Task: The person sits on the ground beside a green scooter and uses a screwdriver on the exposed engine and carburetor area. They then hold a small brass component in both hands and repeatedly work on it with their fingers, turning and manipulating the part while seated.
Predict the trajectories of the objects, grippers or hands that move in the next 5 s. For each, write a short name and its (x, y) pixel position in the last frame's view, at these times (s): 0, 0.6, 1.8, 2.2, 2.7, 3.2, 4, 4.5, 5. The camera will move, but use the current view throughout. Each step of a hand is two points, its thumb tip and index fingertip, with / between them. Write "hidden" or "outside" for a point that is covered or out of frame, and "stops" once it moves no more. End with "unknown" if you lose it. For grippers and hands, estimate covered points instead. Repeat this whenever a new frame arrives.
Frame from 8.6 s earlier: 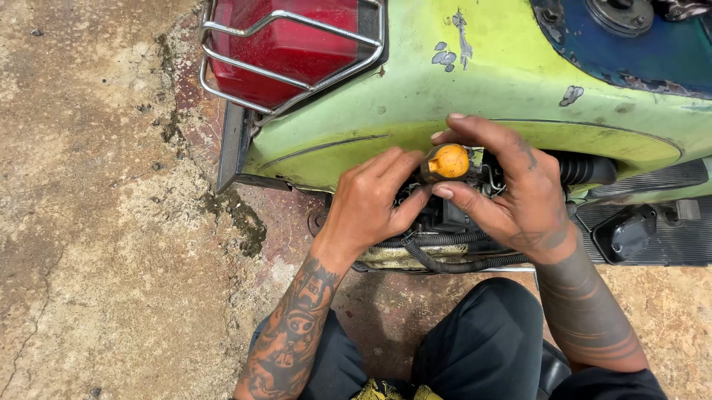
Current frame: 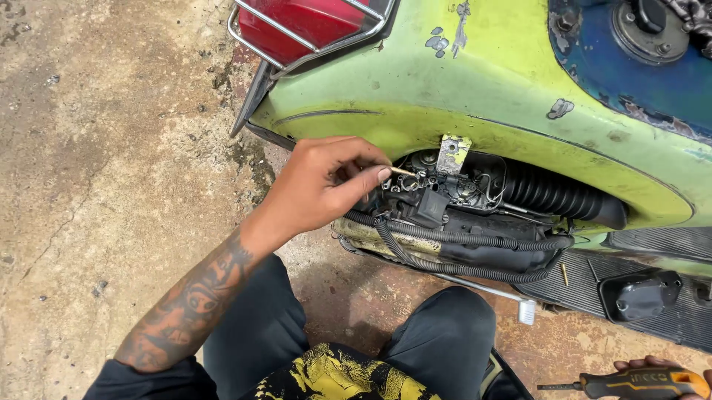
orange and black screwdriver: hidden (467, 315) (450, 334) (450, 338) (449, 334) (450, 331) (439, 333) (430, 341) (438, 354)
thin brass carburetor jet: (402, 172) (397, 266) (399, 301) (400, 303) (397, 305) (401, 303) (399, 308) (388, 305) (397, 313)
left hand: (388, 174)/(388, 167) (383, 262)/(387, 262) (384, 299)/(390, 288) (388, 305)/(394, 289) (390, 307)/(389, 296) (394, 307)/(395, 292) (395, 311)/(401, 303) (376, 271)/(373, 290) (383, 291)/(364, 299)

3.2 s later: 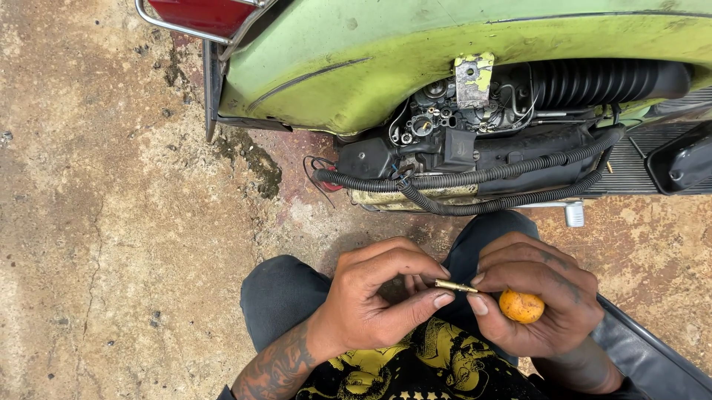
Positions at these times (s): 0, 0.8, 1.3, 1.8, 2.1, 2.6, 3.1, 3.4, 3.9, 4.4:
orange and black screwdriver: (521, 304) (509, 310) (500, 319) (515, 332) (516, 346) (502, 337) (516, 334) stops
thin brass carburetor jet: (455, 287) (455, 293) (442, 294) (454, 300) (456, 310) (460, 314) (455, 304) (454, 305) (450, 304) (462, 317)
left hand: (449, 295)/(446, 277) (452, 299)/(456, 288) (419, 265)/(420, 282) (433, 283)/(414, 294) (437, 298)/(450, 290) (455, 310)/(455, 304) (431, 287)/(419, 289) (455, 312)/(455, 298) (457, 309)/(457, 299) (454, 315)/(461, 304)
right hand: (473, 292)/(482, 280) (462, 295)/(468, 288) (456, 300)/(461, 292) (472, 317)/(475, 303) (476, 327)/(481, 313) (461, 325)/(464, 304) (476, 319)/(480, 303) (473, 321)/(479, 304) (470, 322)/(471, 305) (466, 317)/(470, 302)

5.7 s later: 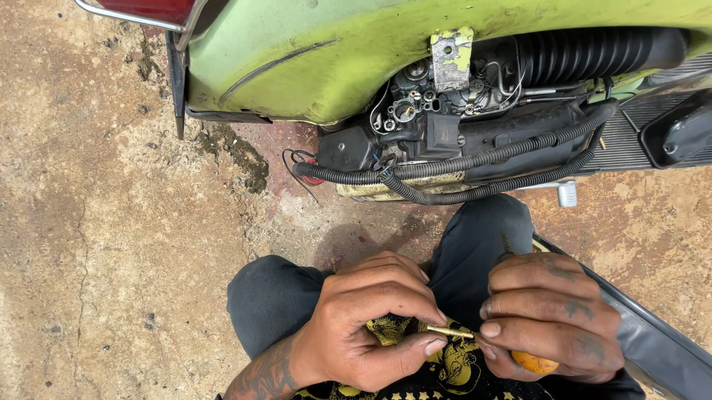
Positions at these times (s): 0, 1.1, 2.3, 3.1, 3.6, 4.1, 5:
orange and black screwdriver: (533, 358) (535, 352) (547, 364) (535, 373) (536, 278) (538, 376) (536, 377)
thin brass carburetor jet: (451, 332) (455, 343) (481, 336) (473, 335) (475, 344) stops
left hand: (444, 338)/(442, 324) (446, 348)/(446, 330) (465, 335)/(474, 324) (458, 337)/(464, 321) (464, 347)/(466, 328) (461, 354)/(464, 340) (462, 350)/(466, 334)
right hand: (483, 344)/(489, 327) (483, 343)/(491, 324) (483, 342)/(502, 330) (478, 351)/(490, 340) (506, 372)/(490, 360) (480, 355)/(498, 339) (485, 359)/(497, 342)

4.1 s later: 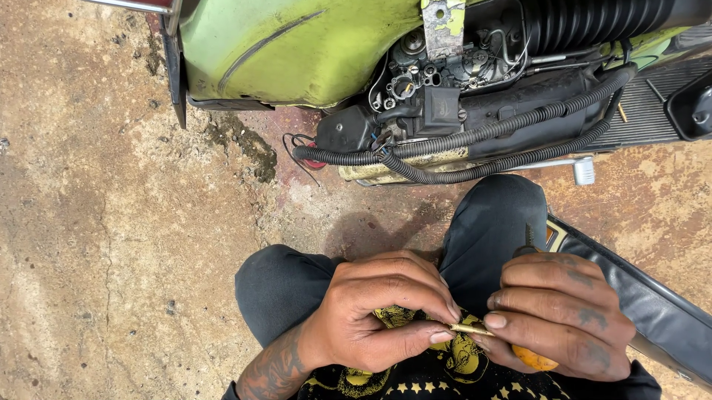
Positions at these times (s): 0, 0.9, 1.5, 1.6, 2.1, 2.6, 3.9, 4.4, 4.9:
orange and black screwdriver: (534, 356) (534, 359) (533, 360) (533, 360) (525, 254) (521, 254) (580, 301) (599, 118) (605, 117)
thin brass carburetor jet: (471, 329) (469, 326) (468, 324) (468, 323) (469, 325) (468, 328) (448, 287) (401, 269) (318, 275)
left hand: (451, 333)/(455, 319) (452, 329)/(457, 313) (450, 324)/(456, 311) (449, 320)/(455, 309) (452, 326)/(457, 312) (452, 323)/(454, 317) (435, 284)/(431, 280) (387, 277)/(383, 251) (292, 257)/(308, 258)
right hand: (474, 334)/(494, 319) (480, 339)/(493, 322) (479, 337)/(494, 323) (479, 337)/(494, 323) (476, 343)/(492, 332) (476, 342)/(491, 332) (572, 302)/(590, 278) (608, 132)/(607, 106) (612, 122)/(620, 98)

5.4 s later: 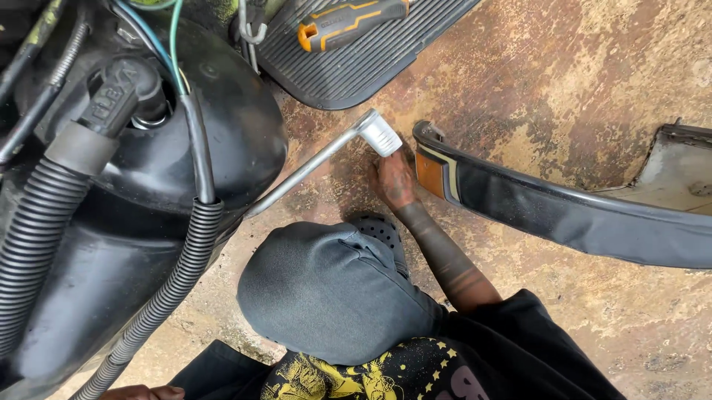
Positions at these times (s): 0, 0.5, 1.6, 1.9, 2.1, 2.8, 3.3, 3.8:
left hand: outside/(138, 397) outside outside outside outside outside outside outside
right hand: (383, 166)/(384, 159) (369, 162)/(378, 162) outside outside outside outside outside outside

